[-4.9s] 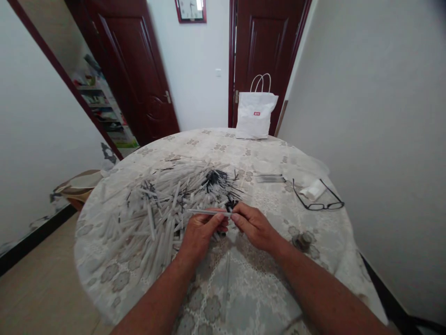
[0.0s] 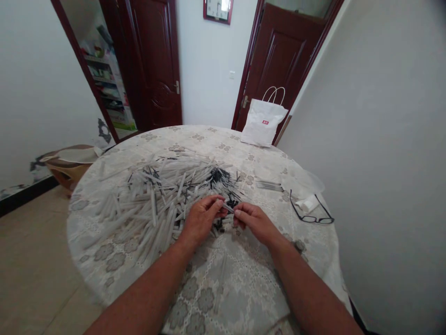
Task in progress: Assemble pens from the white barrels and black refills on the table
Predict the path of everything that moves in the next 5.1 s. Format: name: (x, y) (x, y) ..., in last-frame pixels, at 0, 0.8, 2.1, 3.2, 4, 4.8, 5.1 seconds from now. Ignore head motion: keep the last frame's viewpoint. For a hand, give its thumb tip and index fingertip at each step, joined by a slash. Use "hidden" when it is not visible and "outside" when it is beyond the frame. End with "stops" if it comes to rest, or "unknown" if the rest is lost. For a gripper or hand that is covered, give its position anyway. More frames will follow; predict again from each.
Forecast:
white pen barrel: (229, 208) (269, 186) hidden hidden hidden hidden hidden
black pen refill: hidden hidden hidden (242, 198) (246, 203) (256, 185) (247, 195)
left hand: (223, 202)/(225, 200) (226, 209)/(228, 208) (222, 207)/(225, 207) (229, 222)/(232, 219) (225, 274)/(223, 273) (217, 200)/(216, 198) (213, 194)/(209, 194)
right hand: (234, 213)/(233, 216) (274, 190)/(272, 191) (238, 221)/(237, 216) (248, 204)/(248, 203) (253, 210)/(254, 210) (272, 196)/(270, 193) (264, 200)/(263, 199)

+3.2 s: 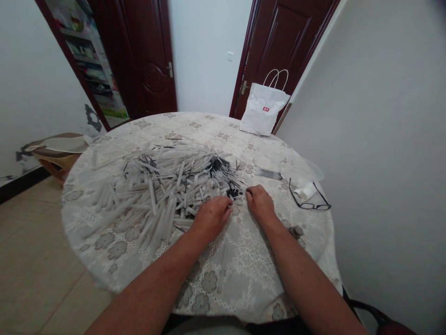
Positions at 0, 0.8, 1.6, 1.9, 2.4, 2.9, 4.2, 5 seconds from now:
white pen barrel: hidden hidden (211, 182) (205, 179) (216, 181) (203, 179) (204, 181) (228, 196)
black pen refill: (241, 187) (246, 191) (256, 173) (248, 183) (249, 180) (248, 182) (242, 186) (243, 198)
left hand: (230, 210)/(232, 207) (226, 259)/(225, 257) (218, 188)/(217, 187) (214, 182)/(209, 183) (213, 185)/(214, 181) (201, 176)/(202, 179) (201, 176)/(202, 178) (232, 196)/(230, 197)
right hand: (248, 193)/(248, 192) (253, 198)/(253, 198) (273, 184)/(270, 182) (265, 188)/(263, 187) (266, 186)/(266, 185) (264, 186)/(263, 185) (262, 189)/(261, 187) (256, 192)/(250, 195)

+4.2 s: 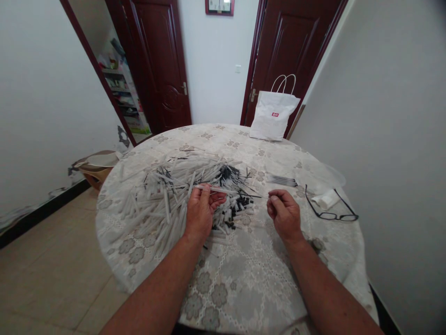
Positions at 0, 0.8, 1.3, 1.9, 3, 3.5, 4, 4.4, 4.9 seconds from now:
white pen barrel: (212, 190) (235, 205) (210, 194) (213, 196) (222, 199) (230, 202) (230, 205) stops
black pen refill: (251, 195) (251, 207) hidden hidden hidden hidden hidden hidden hidden
small pen tip: hidden hidden hidden (252, 201) (247, 206) (248, 210) stops
left hand: (209, 186)/(210, 187) (239, 205)/(238, 206) (217, 193)/(216, 195) (222, 195)/(220, 197) (230, 199)/(227, 199) (237, 204)/(236, 203) (242, 207)/(240, 205) stops
right hand: (272, 197)/(271, 195) (265, 201)/(260, 204) (256, 205)/(251, 201) (255, 204)/(252, 201) (251, 207)/(251, 204) (250, 212)/(248, 210) (253, 207)/(251, 219) stops

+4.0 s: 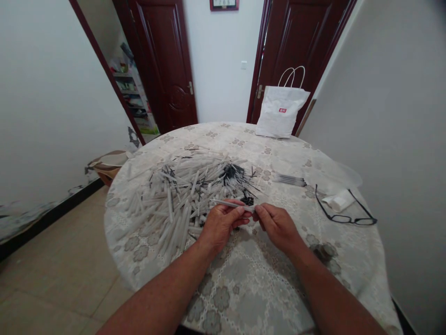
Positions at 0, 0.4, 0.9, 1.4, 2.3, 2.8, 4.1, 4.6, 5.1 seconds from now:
white pen barrel: (233, 206) (233, 206) (233, 206) (231, 206) (234, 206) (236, 208) (267, 197) (267, 198) (264, 200)
left hand: (246, 208)/(243, 205) (245, 209)/(244, 207) (245, 209)/(244, 206) (244, 209)/(243, 207) (243, 207)/(242, 207) (246, 209)/(245, 208) (223, 220)/(227, 215) (224, 214)/(226, 209) (219, 210)/(221, 206)
right hand: (258, 208)/(255, 220) (257, 211)/(255, 216) (257, 210)/(255, 219) (255, 209)/(254, 216) (255, 211)/(256, 220) (259, 209)/(260, 224) (270, 202)/(268, 201) stops

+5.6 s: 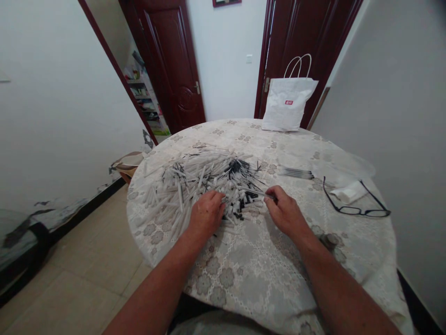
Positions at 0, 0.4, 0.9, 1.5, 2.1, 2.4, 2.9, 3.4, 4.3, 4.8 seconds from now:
white pen barrel: (262, 192) (263, 192) (266, 191) (260, 187) (250, 194) (251, 194) (250, 194) (249, 194) (251, 196) (249, 192)
small white end plug: hidden hidden hidden (231, 184) (227, 187) (228, 184) (227, 186) (226, 186) (221, 183) (225, 186)
left hand: (223, 204)/(225, 199) (237, 198)/(236, 195) (243, 195)/(244, 195) (230, 186)/(233, 183) (227, 188)/(226, 187) (225, 187)/(226, 184) (226, 187)/(224, 185) (225, 186)/(225, 185) (219, 182)/(220, 180) (225, 186)/(225, 186)

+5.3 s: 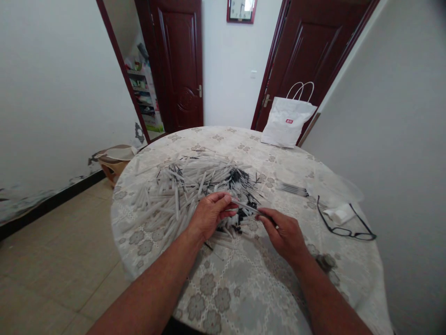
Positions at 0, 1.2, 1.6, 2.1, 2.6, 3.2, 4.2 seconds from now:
white pen barrel: (249, 209) (289, 188) (286, 188) hidden hidden hidden hidden
black pen refill: hidden hidden hidden hidden hidden (254, 197) (263, 199)
left hand: (231, 198)/(232, 199) (235, 207)/(238, 210) (231, 204)/(234, 206) (229, 203)/(232, 205) (232, 205)/(234, 206) (235, 214)/(237, 213) (209, 249)/(215, 245)
right hand: (261, 219)/(256, 212) (295, 193)/(293, 195) (291, 191)/(290, 192) (269, 210)/(265, 207) (260, 206)/(259, 200) stops

